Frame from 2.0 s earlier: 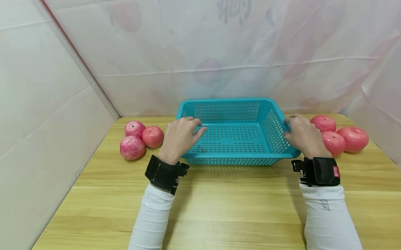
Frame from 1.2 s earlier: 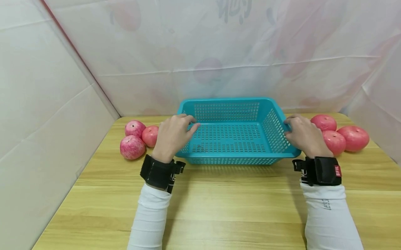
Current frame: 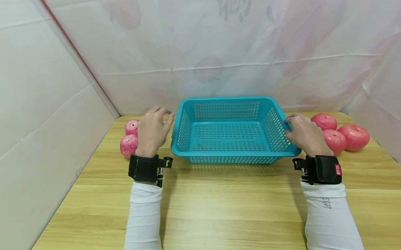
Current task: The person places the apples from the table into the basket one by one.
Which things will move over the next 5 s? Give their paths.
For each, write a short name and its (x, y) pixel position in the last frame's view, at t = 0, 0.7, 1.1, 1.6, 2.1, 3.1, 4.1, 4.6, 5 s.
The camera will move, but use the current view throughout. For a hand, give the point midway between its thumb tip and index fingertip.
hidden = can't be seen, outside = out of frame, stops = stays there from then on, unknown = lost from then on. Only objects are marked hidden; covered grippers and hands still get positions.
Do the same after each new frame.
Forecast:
left hand: (173, 113) (168, 114) (167, 116) (166, 119) (165, 122) (164, 124) (164, 128) stops

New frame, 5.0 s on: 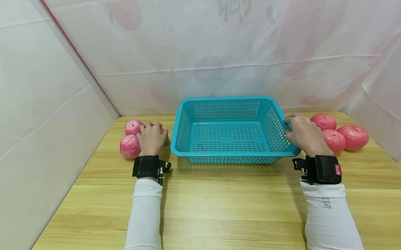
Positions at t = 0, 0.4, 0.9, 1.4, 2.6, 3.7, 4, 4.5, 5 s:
smooth red apple: (155, 136) (156, 136) (158, 136) (159, 136) (160, 136) (159, 129) (159, 124) (165, 116) (166, 110)
left hand: (164, 128) (164, 129) (166, 130) (168, 132) (169, 133) (167, 124) (167, 120) (172, 112) (174, 108)

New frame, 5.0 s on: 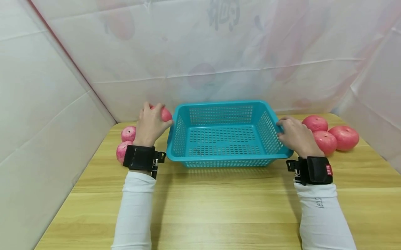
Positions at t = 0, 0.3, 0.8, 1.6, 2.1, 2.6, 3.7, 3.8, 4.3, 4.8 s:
smooth red apple: (162, 115) (164, 111) (177, 104) (184, 107) (186, 108) (189, 110) (191, 114) (191, 114) (192, 115) (194, 120)
left hand: (169, 112) (171, 107) (184, 101) (192, 105) (194, 105) (196, 107) (199, 112) (199, 112) (200, 114) (202, 119)

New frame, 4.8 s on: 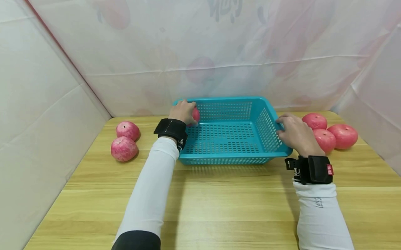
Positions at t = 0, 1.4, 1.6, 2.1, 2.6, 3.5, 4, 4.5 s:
smooth red apple: (191, 116) (193, 124) stops

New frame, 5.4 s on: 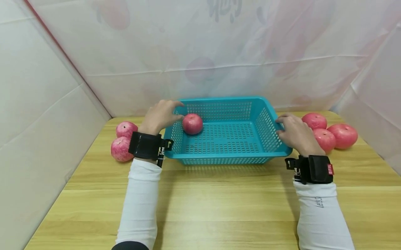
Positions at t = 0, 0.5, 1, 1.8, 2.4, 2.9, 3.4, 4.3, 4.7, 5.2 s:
mottled pink apple: (123, 149) (123, 149) (123, 149) (123, 149) (123, 149) (123, 149) (123, 149) (126, 148) (126, 148) (128, 136)
left hand: (185, 112) (173, 112) (165, 119) (146, 119) (135, 127) (127, 133) (127, 139) (132, 149) (132, 149) (131, 131)

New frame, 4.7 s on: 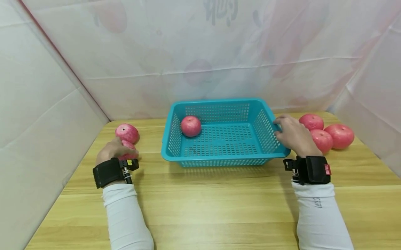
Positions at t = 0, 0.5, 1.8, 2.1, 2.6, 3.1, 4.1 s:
mottled pink apple: (124, 151) (126, 139) (155, 119) (160, 117) (166, 114) (173, 111) (184, 107)
left hand: (130, 152) (129, 134) (160, 116) (165, 115) (172, 112) (177, 110) (190, 105)

